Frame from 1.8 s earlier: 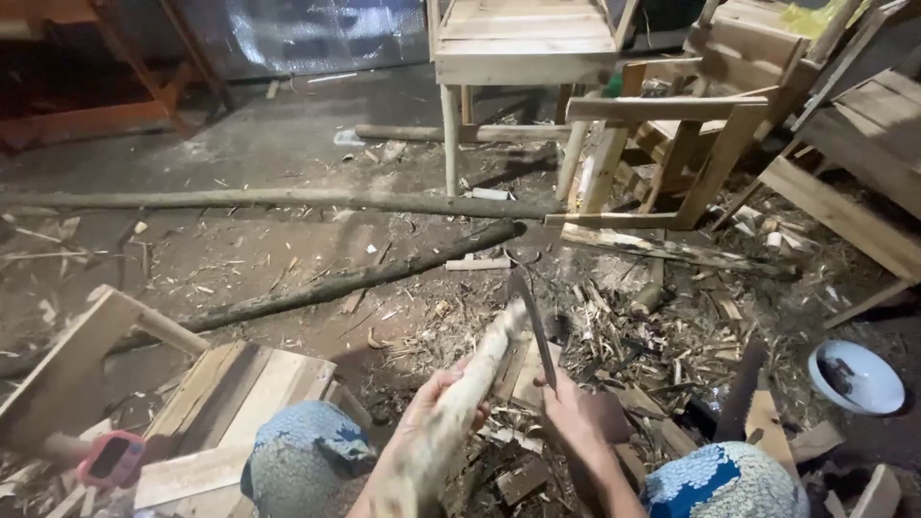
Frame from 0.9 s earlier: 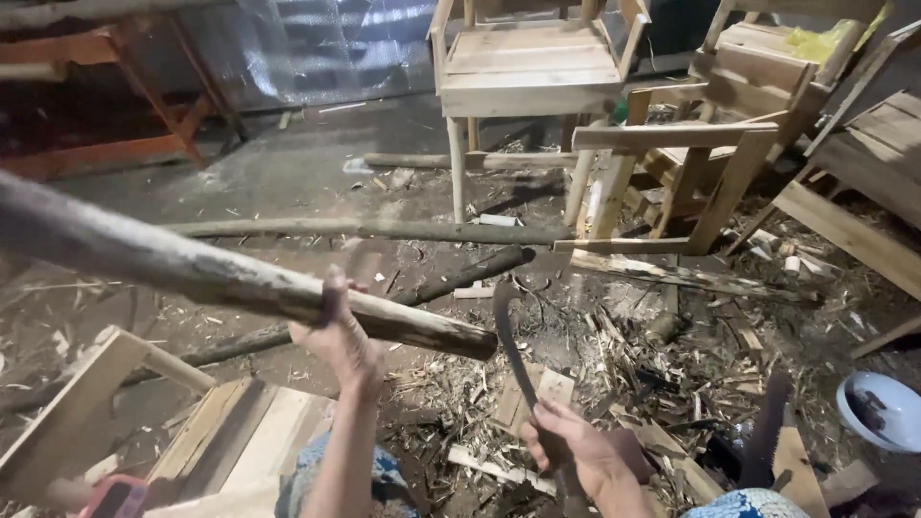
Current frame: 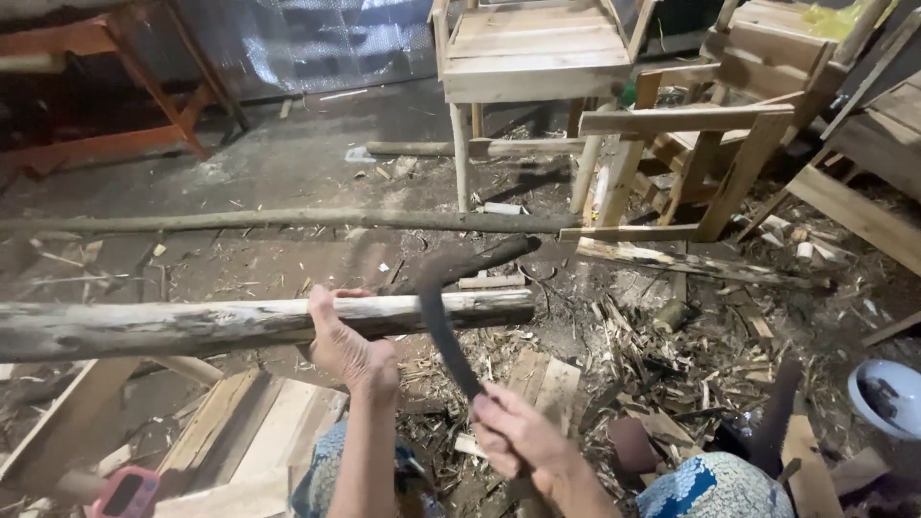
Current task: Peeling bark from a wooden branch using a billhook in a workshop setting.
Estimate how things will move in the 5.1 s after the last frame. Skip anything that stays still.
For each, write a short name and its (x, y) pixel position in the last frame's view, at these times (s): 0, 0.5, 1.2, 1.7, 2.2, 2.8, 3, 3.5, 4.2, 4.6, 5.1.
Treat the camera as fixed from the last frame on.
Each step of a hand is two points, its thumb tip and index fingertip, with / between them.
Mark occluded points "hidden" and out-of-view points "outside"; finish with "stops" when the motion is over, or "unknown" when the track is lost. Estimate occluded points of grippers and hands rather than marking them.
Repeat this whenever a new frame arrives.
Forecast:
partly peeled wooden branch: (273, 321) (275, 323) (284, 325) (285, 323) (284, 324) (293, 328) (292, 329) (293, 330) stops
curved steel billhook: (460, 371) (482, 364) (522, 357) (549, 356) (548, 359) (478, 375) (482, 370) (502, 373) (520, 370) (496, 377) (517, 376)
left hand: (322, 289)/(318, 294) (322, 293)/(320, 298) (314, 296)/(326, 302) (312, 294)/(324, 299) (320, 298)/(323, 298) (340, 300)/(316, 303) (336, 301)/(320, 306) (334, 305)/(333, 307) (319, 307)/(320, 307) (323, 309)/(317, 309) (327, 306)/(325, 308)
right hand: (478, 399)/(472, 405) (495, 400)/(479, 387) (534, 390)/(517, 375) (561, 385)/(540, 374) (558, 387)/(536, 367) (492, 408)/(493, 416) (496, 406)/(476, 388) (515, 403)/(503, 403) (526, 396)/(520, 404) (507, 410)/(499, 407) (527, 404)/(514, 403)

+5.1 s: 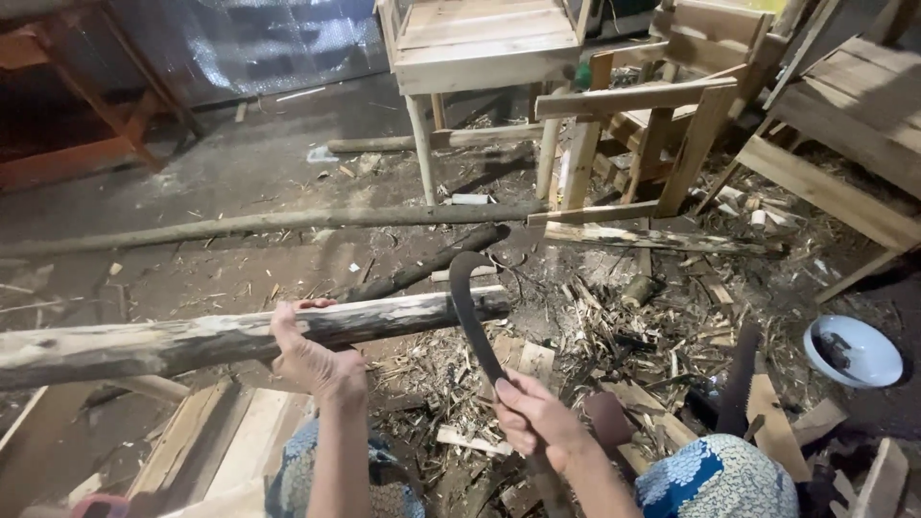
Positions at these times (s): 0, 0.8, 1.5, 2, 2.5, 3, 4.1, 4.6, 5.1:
partly peeled wooden branch: (255, 337) (265, 331) (253, 343) (270, 338) (268, 337) (282, 335) (306, 329) (285, 341) (305, 335)
curved steel billhook: (486, 357) (490, 358) (549, 337) (484, 355) (468, 363) (468, 368) (463, 375) (510, 355) (475, 368)
left hand: (286, 304)/(285, 306) (292, 303)/(288, 304) (269, 310)/(268, 331) (313, 303)/(308, 311) (315, 304)/(298, 325) (339, 308)/(311, 327) (346, 310)/(326, 330) (333, 310)/(321, 330) (350, 306)/(336, 326)
right hand: (498, 383)/(485, 383) (500, 389)/(496, 392) (560, 367)/(546, 363) (491, 385)/(474, 368) (481, 389)/(465, 382) (482, 398)/(464, 386) (499, 390)/(482, 380) (519, 382)/(504, 352) (485, 398)/(467, 388)

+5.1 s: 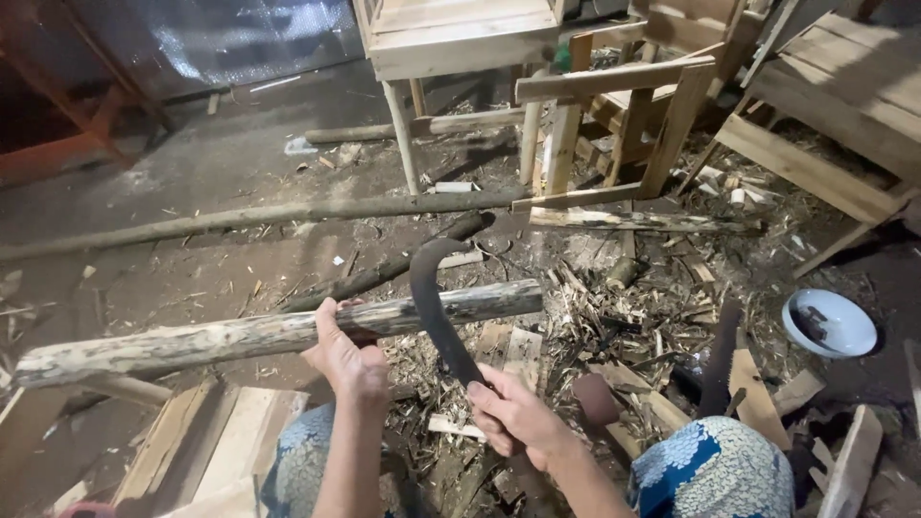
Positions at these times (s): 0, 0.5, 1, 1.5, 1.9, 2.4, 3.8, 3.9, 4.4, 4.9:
partly peeled wooden branch: (283, 332) (289, 332) (273, 337) (264, 335) (250, 339) (246, 343) (260, 342) (252, 341) (270, 331) (407, 329)
curved steel billhook: (458, 358) (446, 365) (481, 351) (492, 350) (518, 338) (551, 328) (501, 345) (522, 341) (550, 333) (570, 337)
left hand: (328, 301)/(316, 322) (334, 301)/(319, 318) (325, 308)/(303, 325) (315, 305)/(301, 325) (303, 309)/(287, 328) (295, 309)/(277, 330) (303, 309)/(281, 339) (305, 306)/(276, 339) (303, 302)/(287, 325) (403, 284)/(426, 298)
right hand: (468, 387)/(451, 378) (458, 399)/(447, 393) (494, 380)/(477, 361) (504, 375)/(492, 376) (529, 361)/(511, 344) (560, 354)/(551, 358) (512, 369)/(496, 357) (533, 364)/(516, 348) (560, 357)/(545, 354) (578, 360)/(573, 368)

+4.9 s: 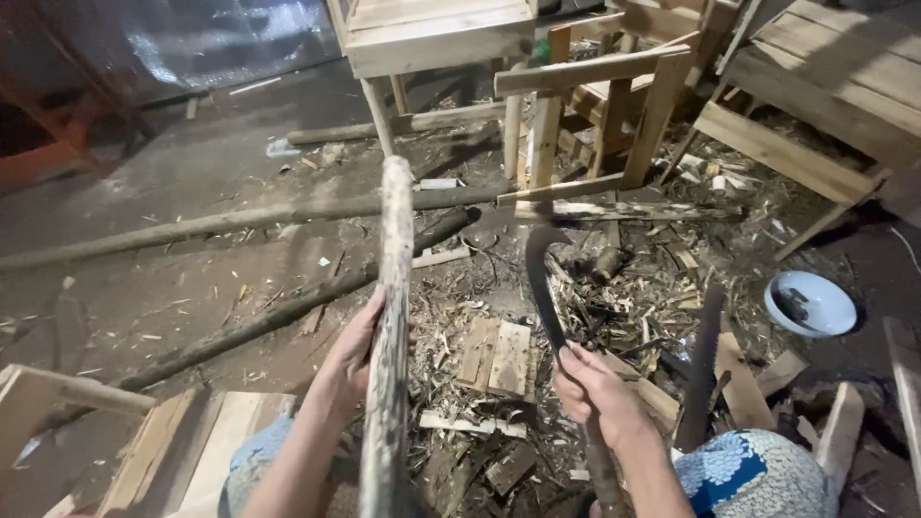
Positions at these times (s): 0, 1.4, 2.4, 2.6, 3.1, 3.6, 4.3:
partly peeled wooden branch: (390, 331) (405, 380) (415, 376) (416, 383) (418, 385) (414, 383) (426, 383)
curved steel billhook: (554, 332) (461, 360) (509, 352) (488, 365) (421, 430) (403, 454) (449, 401)
left hand: (384, 285)/(409, 299) (403, 350)/(438, 357) (411, 352)/(443, 370) (426, 345)/(446, 362) (433, 337)/(453, 355) (420, 364)/(439, 340) (421, 372)/(443, 349)
right hand: (562, 355)/(558, 364) (477, 388)/(478, 395) (517, 372)/(496, 372) (501, 389)/(503, 399) (454, 459)/(446, 472) (440, 482)/(418, 490) (474, 436)/(471, 444)

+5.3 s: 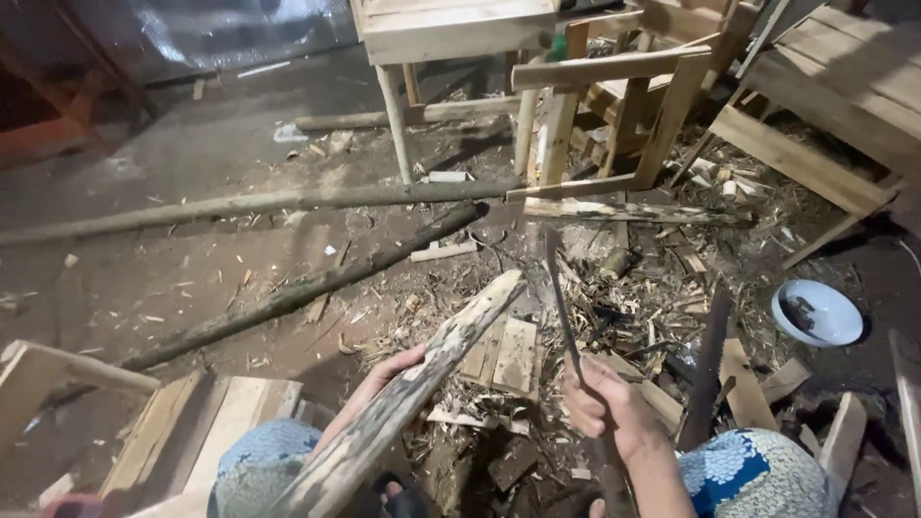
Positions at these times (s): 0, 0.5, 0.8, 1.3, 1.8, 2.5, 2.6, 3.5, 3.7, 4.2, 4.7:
partly peeled wooden branch: (414, 386) (402, 404) (392, 368) (367, 383) (356, 357) (346, 349) (349, 353) (358, 361) (359, 357) (353, 348) (351, 362)
curved steel billhook: (570, 342) (548, 357) (539, 368) (500, 417) (422, 366) (434, 362) (409, 375) (425, 383) (417, 382) (415, 376) (422, 384)
left hand: (417, 359)/(440, 365) (423, 360)/(460, 374) (375, 358)/(387, 350) (188, 414)/(198, 373) (198, 372)/(215, 355) (172, 361)/(220, 339) (174, 362)/(229, 334) (185, 383)/(240, 350) (188, 373)/(243, 343) (189, 378)/(241, 348) (183, 382)/(233, 350)
right hand: (574, 365)/(575, 378) (554, 387)/(553, 392) (537, 399)/(534, 402) (494, 424)/(490, 419) (433, 404)/(429, 409) (459, 403)/(453, 397) (446, 419)/(439, 403) (457, 432)/(450, 414) (441, 419)/(434, 395) (450, 436)/(442, 404) (453, 424)/(446, 413)

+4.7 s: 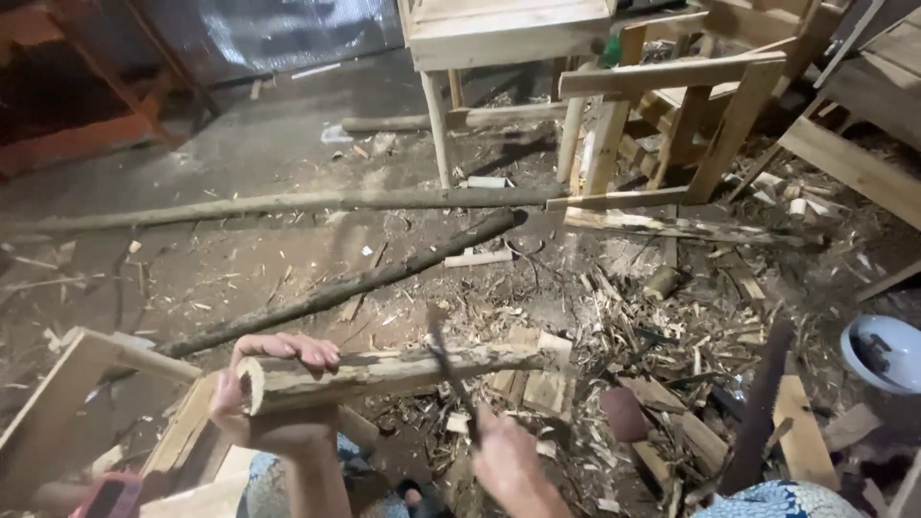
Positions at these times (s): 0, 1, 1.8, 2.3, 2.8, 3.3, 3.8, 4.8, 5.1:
curved steel billhook: (459, 388) (459, 381) (443, 402) (460, 383) (469, 386) (460, 391) (485, 384) (515, 384) (490, 382)
left hand: (231, 376)/(281, 348) (247, 381)/(292, 356) (246, 386)/(289, 357) (249, 381)/(291, 355) (258, 382)/(300, 357) (253, 389)/(293, 358) (251, 387)/(293, 358) (235, 359)/(294, 355) (226, 363)/(294, 361)
right hand: (487, 434)/(481, 422) (470, 431)/(483, 430) (483, 449)/(476, 423) (482, 435)/(479, 426) (495, 440)/(483, 404) (489, 438)/(482, 416) (503, 435)/(492, 421) (525, 402)/(526, 396) (506, 420)/(498, 393)

